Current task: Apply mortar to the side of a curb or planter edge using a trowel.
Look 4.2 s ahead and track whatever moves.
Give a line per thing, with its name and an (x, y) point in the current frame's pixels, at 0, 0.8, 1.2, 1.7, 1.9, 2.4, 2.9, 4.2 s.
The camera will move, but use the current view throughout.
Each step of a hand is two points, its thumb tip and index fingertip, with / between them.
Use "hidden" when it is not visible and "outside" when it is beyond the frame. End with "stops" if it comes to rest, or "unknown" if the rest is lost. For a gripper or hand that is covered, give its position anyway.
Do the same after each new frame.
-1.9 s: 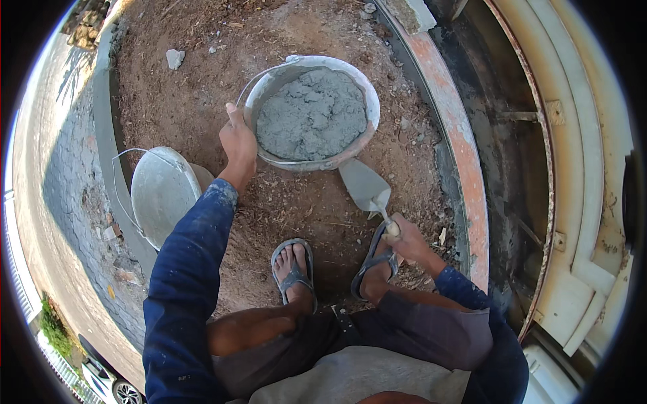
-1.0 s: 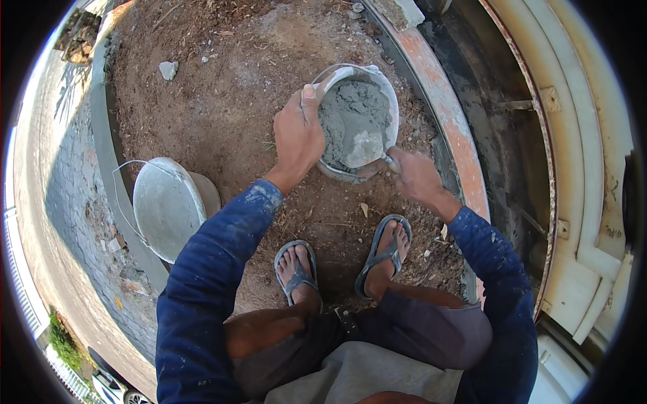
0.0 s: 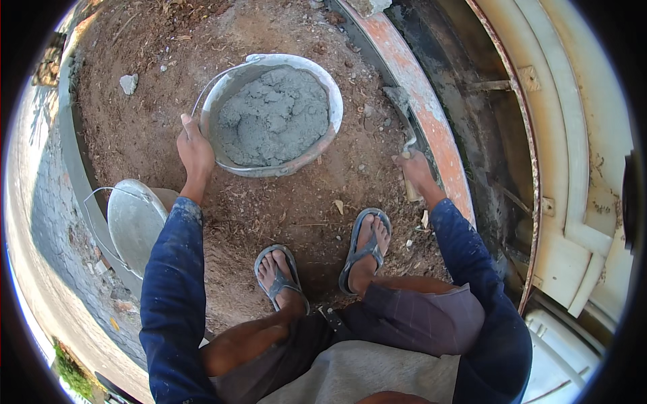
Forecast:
trowel with wooden handle: (406, 131) (415, 138) (420, 151) (409, 159) (410, 140) (417, 158) (379, 145) (425, 176)
right hand: (395, 157)/(401, 161) (404, 169)/(413, 168) (409, 170)/(414, 174) (399, 179)/(408, 181) (398, 161)/(406, 163) (400, 174)/(403, 179) (375, 174)/(385, 169) (411, 193)/(410, 201)

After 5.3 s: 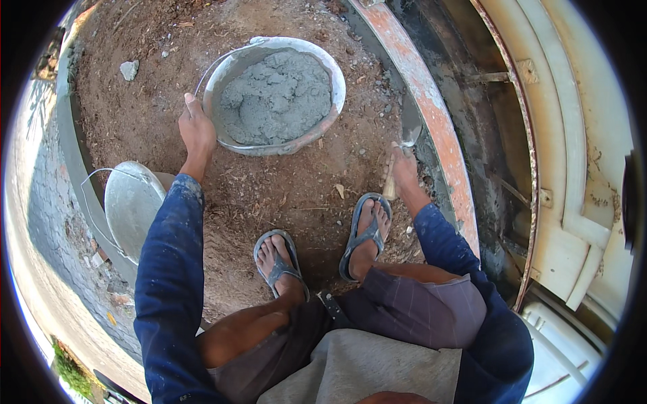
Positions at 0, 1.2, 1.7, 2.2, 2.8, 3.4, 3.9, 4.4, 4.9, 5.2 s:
white bucket of mortar: (274, 96) (303, 97) (277, 98) (275, 99) (276, 99) (283, 96) (314, 106) (302, 101) (278, 99) (274, 101)
trowel with wooden handle: (409, 129) (349, 125) (392, 81) (410, 105) (394, 83) (383, 95) (355, 114) (339, 131) (384, 59) (384, 62)
left hand: (190, 92)/(205, 101) (231, 83)/(246, 98) (191, 106)/(212, 114) (191, 106)/(212, 113) (192, 106)/(212, 112) (205, 92)/(219, 104) (268, 87)/(270, 95) (231, 92)/(243, 105) (193, 111)/(213, 119) (192, 112)/(212, 120)
right hand: (395, 145)/(394, 150) (367, 151)/(364, 131) (377, 98)/(379, 103) (399, 123)/(399, 129) (378, 98)/(381, 104) (407, 128)/(415, 121) (393, 126)/(387, 113) (364, 148)/(358, 127) (370, 75)/(371, 82) (373, 74)/(374, 83)

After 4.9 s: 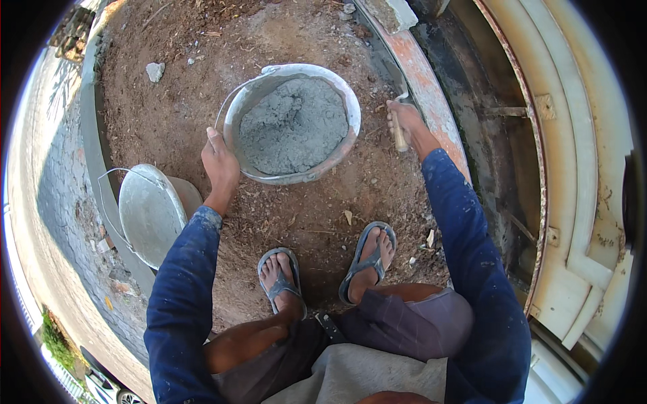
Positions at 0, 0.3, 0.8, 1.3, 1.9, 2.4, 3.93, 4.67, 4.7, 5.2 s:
white bucket of mortar: (292, 124) (289, 125) (290, 125) (290, 125) (294, 123) (291, 126) (291, 124) (290, 124) (289, 124) (328, 145)
trowel with wooden handle: (399, 89) (399, 92) (396, 113) (402, 94) (392, 86) (401, 107) (437, 187) (446, 238) (445, 230) (392, 133)
left hand: (210, 129)/(229, 137) (209, 129)/(228, 137) (210, 131)/(228, 136) (210, 129)/(229, 134) (212, 127)/(231, 132) (211, 129)/(230, 133) (214, 121)/(235, 130) (212, 123)/(230, 130) (213, 123)/(229, 130) (282, 130)/(280, 131)
right hand: (384, 105)/(385, 111) (387, 104)/(388, 112) (381, 130)/(384, 136) (393, 108)/(393, 117) (374, 97)/(375, 105) (383, 118)/(380, 127) (431, 200)/(427, 208) (441, 255)/(442, 257) (439, 249)/(442, 251) (430, 156)/(434, 146)

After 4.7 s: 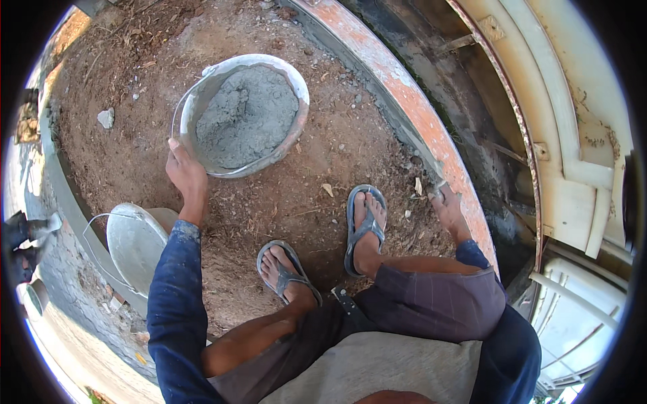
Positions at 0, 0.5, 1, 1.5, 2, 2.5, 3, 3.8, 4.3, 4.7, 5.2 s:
white bucket of mortar: (245, 116) (285, 121) (283, 120) (247, 115) (251, 115) (248, 120) (239, 123) (256, 63) (137, 33) (100, 81) (122, 97)
trowel with wooden handle: (434, 176) (347, 93) (307, 131) (332, 69) (321, 35) (324, 37) (316, 52) (360, 65) (213, 99) (133, 78) (133, 78)
left hand: (172, 137)/(191, 140) (235, 119)/(236, 123) (229, 116)/(235, 123) (174, 144)/(196, 145) (176, 144)/(197, 147) (174, 149)/(192, 153) (166, 150)/(182, 166) (186, 45)/(198, 65) (122, 41)/(106, 64) (71, 100)/(64, 117) (77, 149)/(78, 150)
right hand: (433, 196)/(437, 197) (392, 103)/(393, 92) (343, 148)/(338, 135) (347, 99)/(351, 89) (320, 60)/(325, 66) (319, 53)/(323, 60) (310, 72)/(314, 75) (348, 92)/(356, 91) (218, 91)/(227, 80) outside (280, 21)/(283, 20)

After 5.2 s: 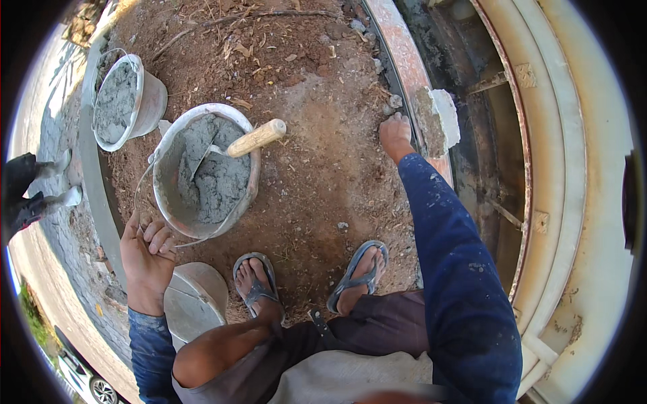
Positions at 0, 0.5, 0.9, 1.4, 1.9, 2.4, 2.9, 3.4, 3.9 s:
round grey stone: hidden hidden hidden hidden hidden hidden hidden (371, 106) (321, 147)
left hand: (136, 210)/(141, 224) (151, 205)/(169, 201) (150, 202)/(168, 195) stops
right hand: (385, 130)/(388, 127) (385, 124)/(387, 122) (366, 95)/(372, 91) (387, 104)/(391, 99) (365, 99)/(376, 87) (372, 98)/(385, 97) (376, 107)/(384, 96) (369, 113)/(372, 99) (331, 127)/(323, 131)

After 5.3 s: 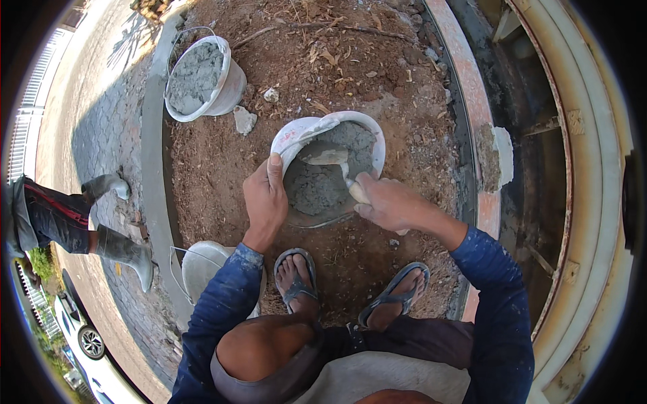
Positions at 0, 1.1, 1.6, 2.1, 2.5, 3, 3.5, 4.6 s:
white bucket of mortar: (328, 168) (329, 160) (325, 150) (310, 157) (310, 157) (309, 156) (311, 157) (333, 154)
trowel with wooden handle: (338, 165) (363, 172) (364, 200) (464, 176) (469, 188) (464, 215) (464, 192) (355, 196)
left hand: (273, 155)/(279, 162) (283, 142)/(295, 157) (257, 141)/(276, 148) (240, 146)/(255, 150) (240, 147)/(254, 149) (239, 147)/(253, 150) (239, 148)/(253, 150) (277, 142)/(290, 158)
right hand: (362, 208)/(370, 189) (409, 179)/(402, 172) (389, 223)/(385, 204) (446, 193)/(447, 199) (452, 203)/(451, 208) (443, 224)/(442, 229) (444, 200)/(443, 207) (387, 212)/(382, 201)

